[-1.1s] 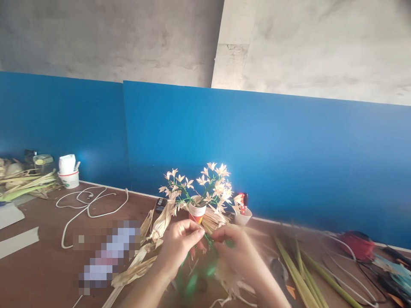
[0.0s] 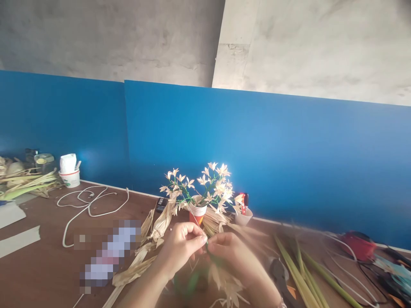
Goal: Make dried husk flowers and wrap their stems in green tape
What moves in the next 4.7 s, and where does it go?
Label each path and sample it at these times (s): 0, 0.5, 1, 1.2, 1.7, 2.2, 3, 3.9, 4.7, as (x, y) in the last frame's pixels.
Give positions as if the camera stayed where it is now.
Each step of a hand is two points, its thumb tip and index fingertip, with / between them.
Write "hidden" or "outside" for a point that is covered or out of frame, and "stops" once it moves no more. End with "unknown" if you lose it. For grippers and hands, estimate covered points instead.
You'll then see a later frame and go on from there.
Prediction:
dried husk flower stem: (212, 255) (210, 252) (211, 249) (210, 254) (207, 256) (208, 249) (207, 250) (207, 245) (209, 237)
green floral tape strip: (190, 281) (192, 282) (191, 277) (189, 280) (190, 282) (186, 275) (188, 274) (191, 274) (198, 273)
left hand: (209, 237)/(205, 242) (206, 235)/(203, 247) (210, 237)/(204, 245) (209, 242)/(203, 252) (204, 242)/(202, 249) (204, 230)/(200, 239) (204, 228)/(198, 238) (207, 230)/(200, 242) (208, 230)/(201, 236)
right hand: (206, 245)/(205, 254) (210, 246)/(210, 262) (208, 245)/(206, 260) (210, 248)/(204, 264) (205, 252)/(199, 271) (204, 244)/(199, 242) (203, 241)/(200, 251) (206, 239)/(201, 249) (208, 235)/(202, 241)

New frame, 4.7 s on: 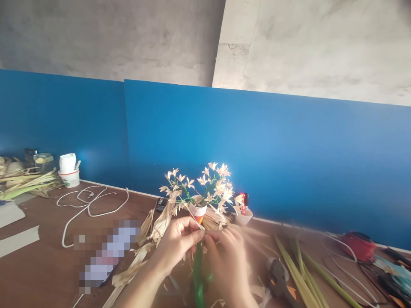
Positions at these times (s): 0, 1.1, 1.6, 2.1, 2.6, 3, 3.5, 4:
dried husk flower stem: (209, 238) (211, 241) (212, 239) (207, 256) (209, 241) (210, 238) (208, 244) (207, 243)
green floral tape strip: (198, 274) (191, 273) (189, 272) (191, 281) (190, 278) (196, 277) (191, 278) (195, 278)
left hand: (208, 230)/(201, 236) (207, 236)/(204, 241) (209, 232)/(205, 235) (203, 243)/(201, 245) (207, 231)/(200, 239) (209, 232)/(201, 237) (206, 232)/(204, 239) (205, 231)/(199, 241)
right hand: (208, 235)/(203, 241) (211, 243)/(205, 250) (214, 235)/(210, 245) (205, 257)/(207, 270) (207, 243)/(203, 242) (213, 233)/(208, 239) (205, 239)/(205, 246) (205, 242)/(205, 247)

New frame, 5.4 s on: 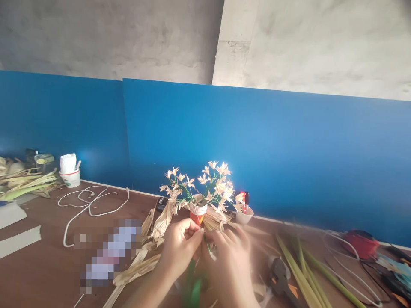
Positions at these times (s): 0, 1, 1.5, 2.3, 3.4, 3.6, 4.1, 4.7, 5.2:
dried husk flower stem: (208, 241) (210, 238) (208, 258) (209, 238) (210, 257) (211, 260) (209, 241) stops
left hand: (205, 229)/(201, 239) (207, 232)/(206, 236) (205, 241)/(203, 245) (206, 232)/(200, 238) (205, 235)/(202, 242) (205, 236)/(202, 241) (206, 228)/(201, 238) stops
right hand: (208, 240)/(204, 243) (212, 234)/(206, 242) (205, 250)/(203, 263) (212, 234)/(206, 239) (205, 244)/(206, 252) (205, 249)/(204, 257) (207, 242)/(203, 243) (214, 234)/(208, 243) (210, 238)/(206, 246)

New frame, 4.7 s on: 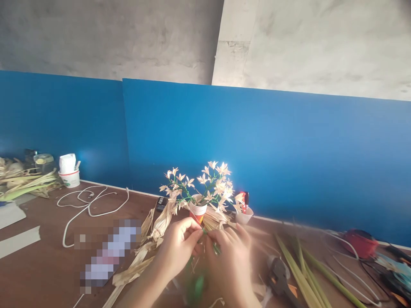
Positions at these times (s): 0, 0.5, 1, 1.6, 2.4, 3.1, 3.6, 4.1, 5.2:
dried husk flower stem: (210, 240) (210, 238) (209, 258) (210, 238) (210, 237) (211, 257) (195, 238) (190, 234) (205, 248)
green floral tape strip: (197, 280) (196, 279) (197, 282) (196, 277) (195, 276) (194, 280) (180, 265) (176, 265) (190, 269)
left hand: (205, 230)/(203, 237) (205, 230)/(202, 235) (207, 237)/(204, 240) (206, 228)/(203, 236) (205, 229)/(199, 234) (204, 233)/(199, 238) (184, 215)/(180, 223) (181, 214)/(178, 221) (196, 227)/(193, 229)
right hand: (213, 234)/(207, 243) (210, 237)/(206, 246) (207, 247)/(205, 261) (211, 238)/(206, 245) (211, 232)/(207, 239) (205, 245)/(205, 257) (224, 227)/(221, 236) (209, 232)/(207, 235) (212, 227)/(206, 225)

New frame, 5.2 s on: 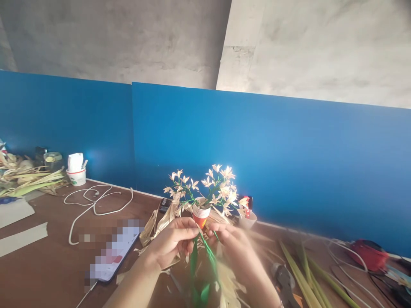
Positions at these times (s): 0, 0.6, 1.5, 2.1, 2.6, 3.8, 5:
dried husk flower stem: (209, 252) (207, 241) (210, 236) (212, 239) (211, 239) (212, 237) (209, 252)
green floral tape strip: (195, 272) (187, 271) (198, 277) (196, 270) (193, 269) (192, 272) (195, 255)
small dried husk floret: (213, 229) (222, 254) hidden hidden (217, 247) hidden hidden
left hand: (201, 230)/(198, 232) (196, 222)/(196, 229) (204, 227)/(202, 234) (207, 229)/(205, 233) (203, 225)/(201, 231) (207, 225)/(204, 232) (206, 231)/(202, 240)
right hand: (216, 230)/(210, 229) (217, 245)/(206, 247) (213, 236)/(204, 228) (213, 233)/(208, 240) (212, 235)/(207, 240) (213, 232)/(207, 234) (202, 242)/(201, 242)

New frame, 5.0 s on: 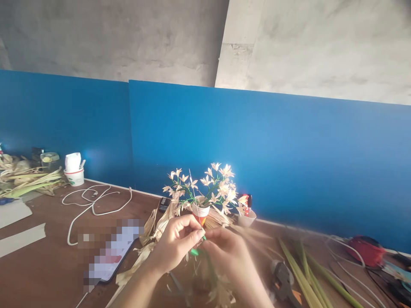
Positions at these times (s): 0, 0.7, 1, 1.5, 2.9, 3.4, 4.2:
dried husk flower stem: (209, 251) (211, 246) (211, 241) (210, 256) (208, 255) (209, 242) (211, 238)
green floral tape strip: (195, 254) (199, 256) (196, 258) (198, 252) (195, 266) (193, 265) (200, 277)
small dried husk floret: hidden (225, 246) (220, 250) hidden hidden (216, 251) (219, 247)
left hand: (205, 230)/(201, 239) (209, 229)/(203, 240) (210, 227)/(203, 240) (208, 233)/(202, 241) (208, 239)/(202, 248) (206, 230)/(203, 239) (208, 232)/(206, 239)
right hand: (201, 241)/(201, 241) (209, 236)/(205, 244) (210, 237)/(207, 245) (204, 236)/(204, 252) (202, 252)/(200, 259) (210, 240)/(204, 240) (213, 234)/(208, 238)

